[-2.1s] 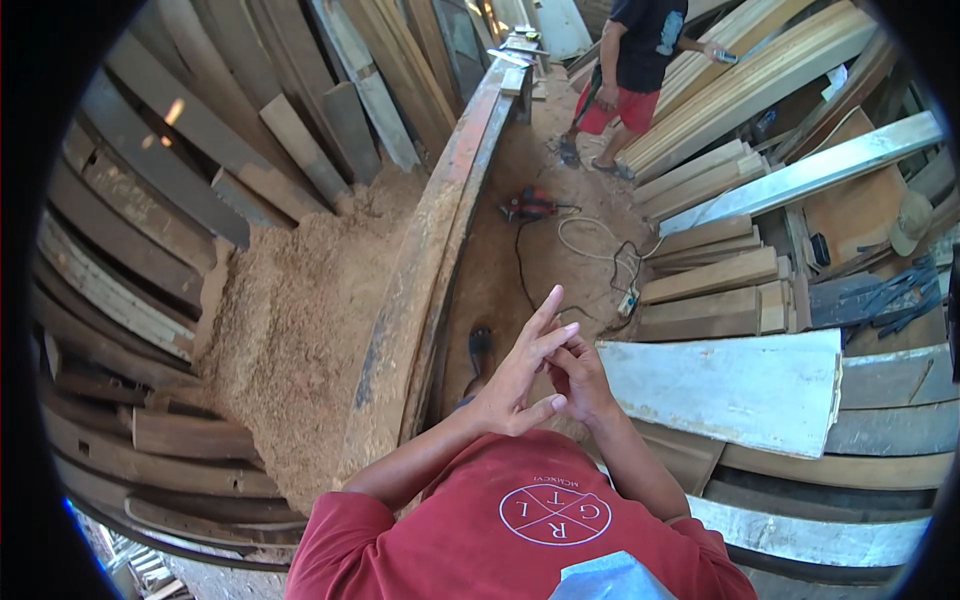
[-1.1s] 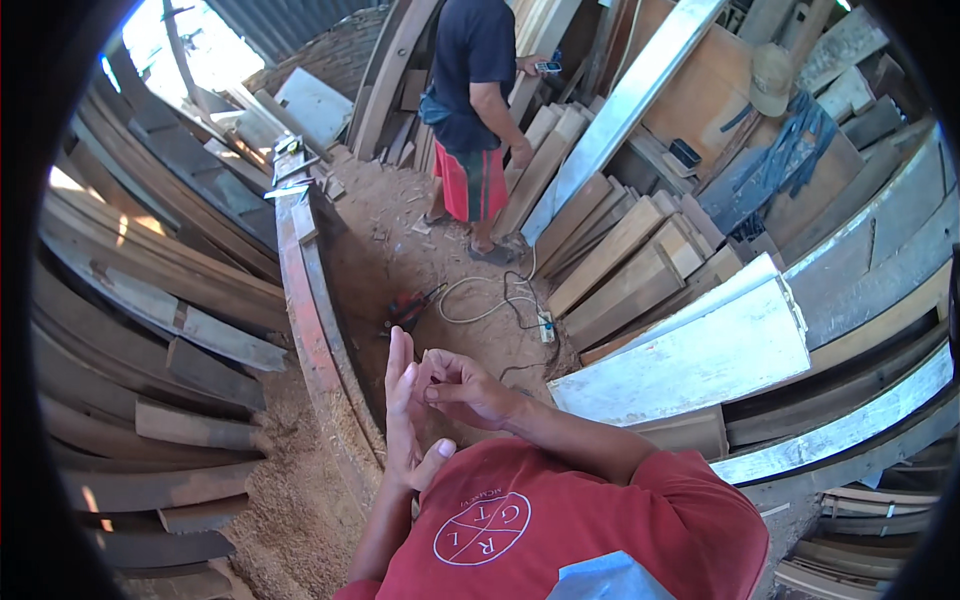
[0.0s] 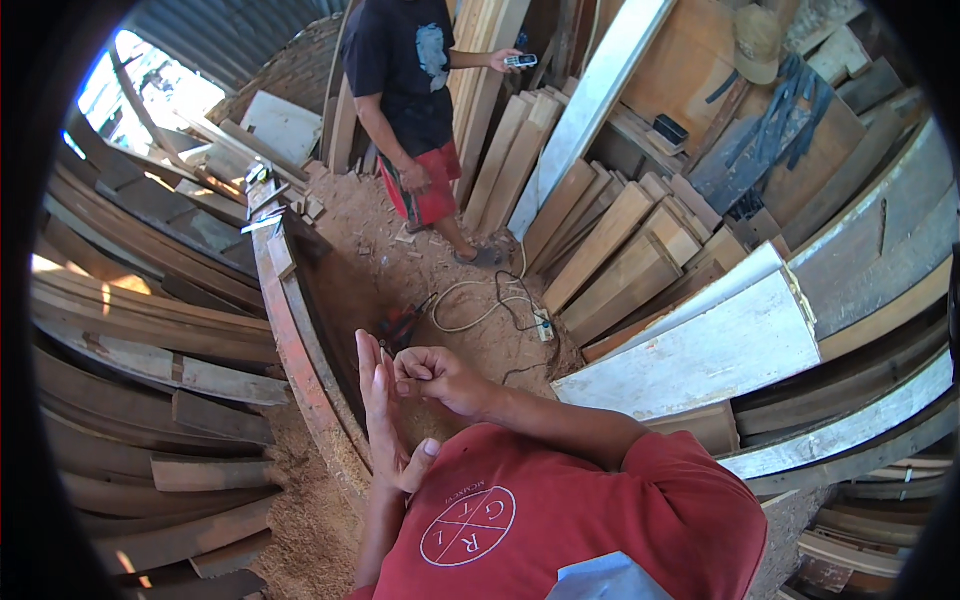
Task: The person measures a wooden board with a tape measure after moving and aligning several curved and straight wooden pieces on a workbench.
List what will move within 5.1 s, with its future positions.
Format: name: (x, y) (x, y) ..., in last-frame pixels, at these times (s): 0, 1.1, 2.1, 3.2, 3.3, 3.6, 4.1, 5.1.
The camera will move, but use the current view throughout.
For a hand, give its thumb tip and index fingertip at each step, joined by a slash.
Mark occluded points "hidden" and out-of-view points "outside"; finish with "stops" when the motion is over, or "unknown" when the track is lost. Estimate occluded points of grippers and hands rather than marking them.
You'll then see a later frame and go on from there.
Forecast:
left hand: (440, 448)/(377, 362) (456, 445)/(396, 367) (281, 467)/(294, 371) (380, 481)/(320, 369) (383, 476)/(323, 367) (388, 462)/(324, 367) unknown
right hand: (397, 389)/(426, 378) (411, 392)/(443, 378) (406, 408)/(396, 391) (408, 399)/(409, 395) (408, 399)/(411, 396) (410, 394)/(410, 390) (420, 388)/(420, 383) (506, 322)/(512, 306)

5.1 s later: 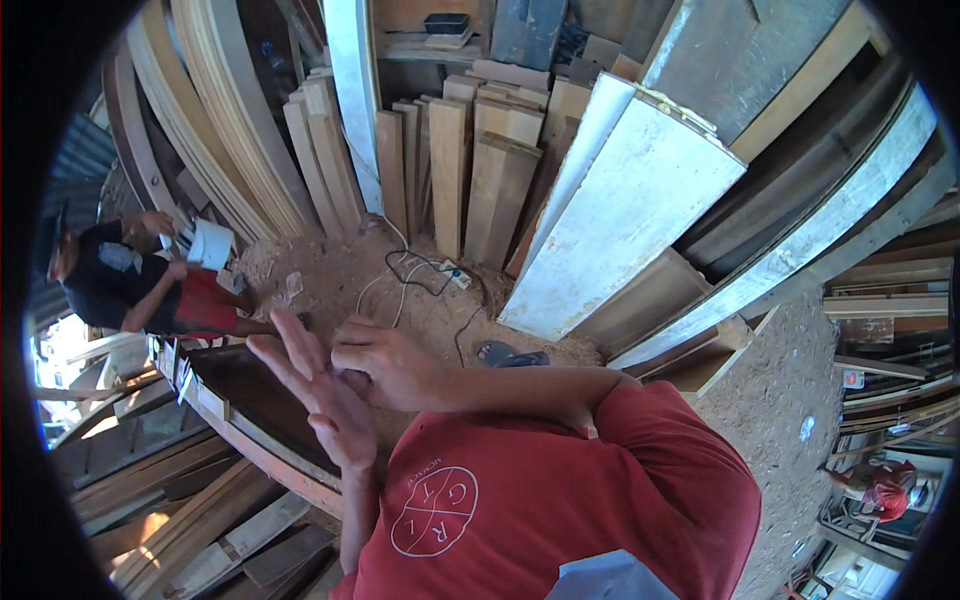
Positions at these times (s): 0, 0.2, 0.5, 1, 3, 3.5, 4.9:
left hand: (310, 427)/(252, 335) (325, 355)/(272, 269) (309, 335)/(267, 256) (269, 373)/(277, 382) (350, 355)/(343, 340) (633, 372)/(632, 364) (753, 322)/(740, 318)
right hand: (353, 382)/(343, 370) (363, 333)/(358, 318) (344, 309)/(341, 301) (296, 343)/(300, 339) (574, 424)/(574, 419) (679, 506)/(673, 499) (819, 396)/(816, 399)

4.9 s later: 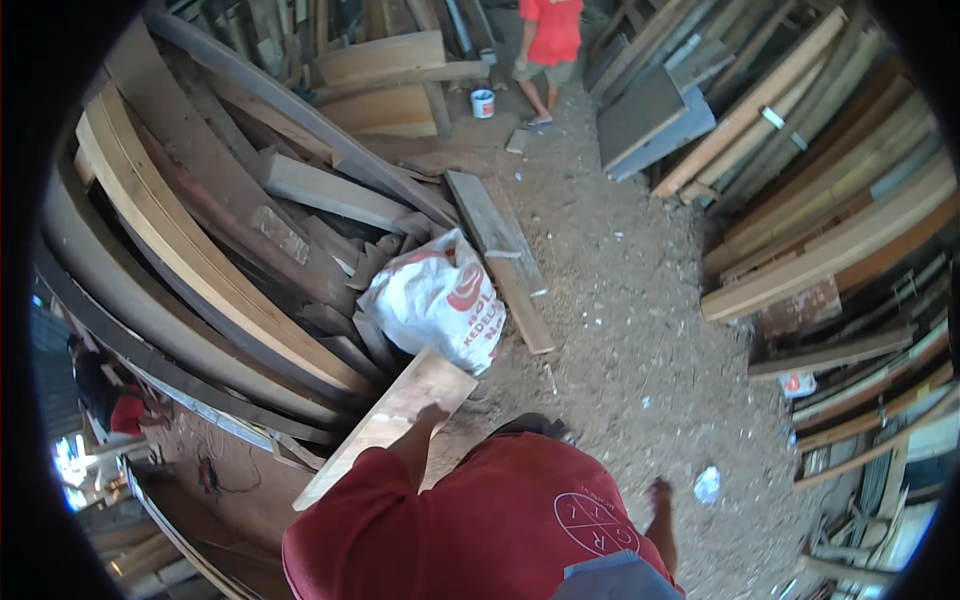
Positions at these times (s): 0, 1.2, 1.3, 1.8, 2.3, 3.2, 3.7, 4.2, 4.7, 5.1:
wide pale wooden board: (381, 60) (381, 60) (381, 60) (381, 60) (381, 60) (381, 60) (386, 61) (379, 75) (373, 69) (352, 76)
left hand: (444, 414)/(432, 411) (541, 237)/(534, 246) (542, 258)/(536, 265) (507, 196)/(503, 204) (456, 124)/(456, 133) (421, 40)/(415, 55) (420, 46)/(416, 62) (419, 60)/(417, 75) (422, 58)/(417, 69) (369, 57)/(361, 71)
right hand: (651, 472)/(644, 478) (660, 188)/(666, 191) (647, 134)/(650, 137) (575, 125)/(576, 127) (565, 123)/(567, 126) (506, 77)/(507, 81) (492, 76)/(493, 79) (502, 69)/(505, 72) (482, 61)/(484, 65) (443, 59)/(444, 62)

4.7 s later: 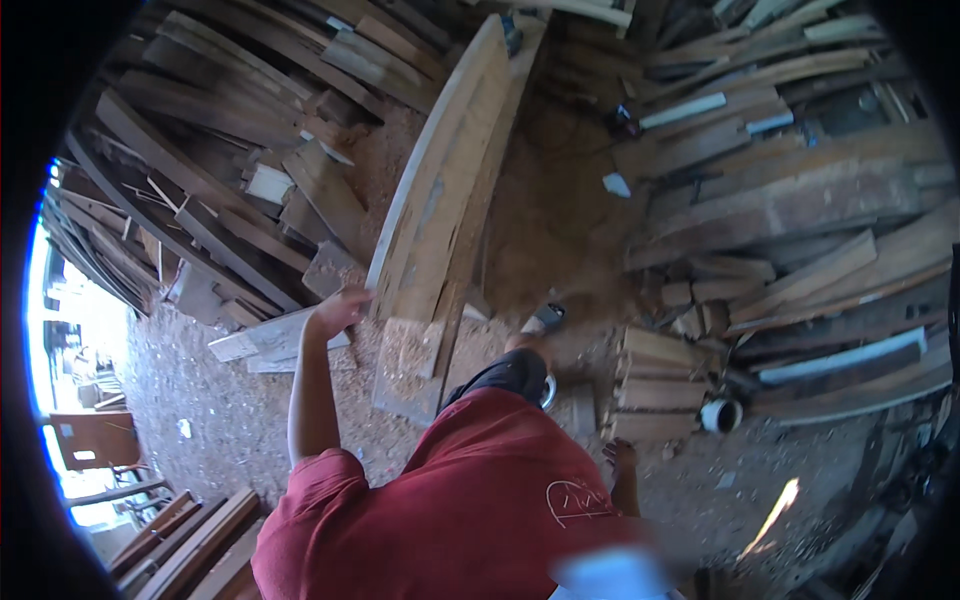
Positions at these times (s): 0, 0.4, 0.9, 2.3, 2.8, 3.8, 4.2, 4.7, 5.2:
wide pale wooden board: (434, 177) (454, 133) (454, 144) (451, 138) (432, 134) (437, 194) (437, 211) (454, 163) (452, 133)
black pencil: hidden hidden hidden (424, 127) (423, 188) (388, 261) (341, 236) outside outside
left hand: (365, 294)/(371, 282) (435, 158)/(412, 154) (448, 166)/(425, 161) (461, 167)/(439, 167) (459, 119)/(415, 146) (460, 132)/(440, 156) (452, 153)/(445, 158) (465, 154)/(443, 165) (441, 140)/(420, 167)
right hand: (615, 437)/(613, 436) (656, 350)/(653, 351) (604, 127)/(602, 128) (425, 132)/(435, 128) (423, 193)/(432, 189) (385, 269)/(396, 270) (341, 238)/(352, 239) outside/(340, 1) outside

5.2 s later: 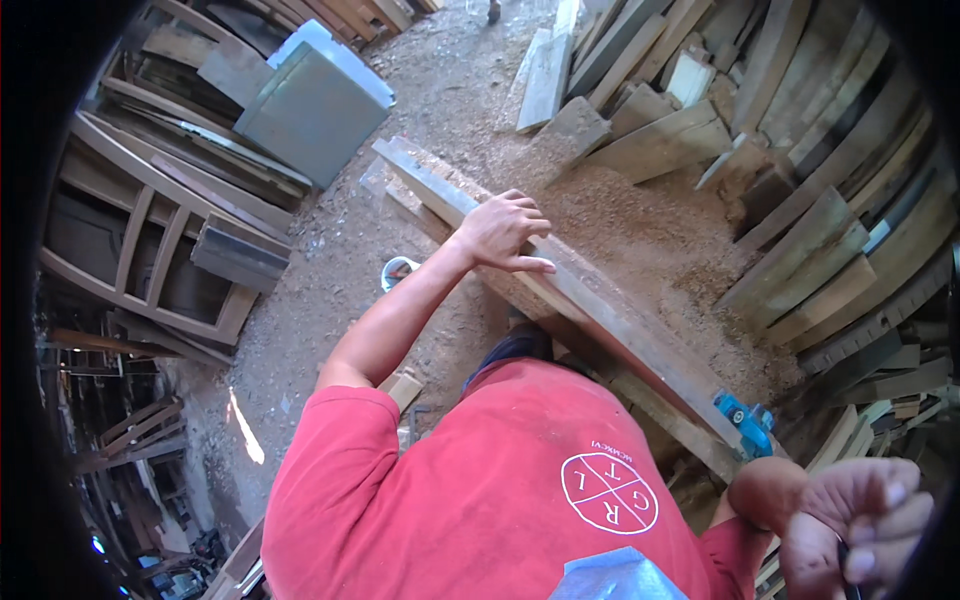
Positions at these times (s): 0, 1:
left hand: (552, 273)/(538, 237) (555, 230)/(496, 185)

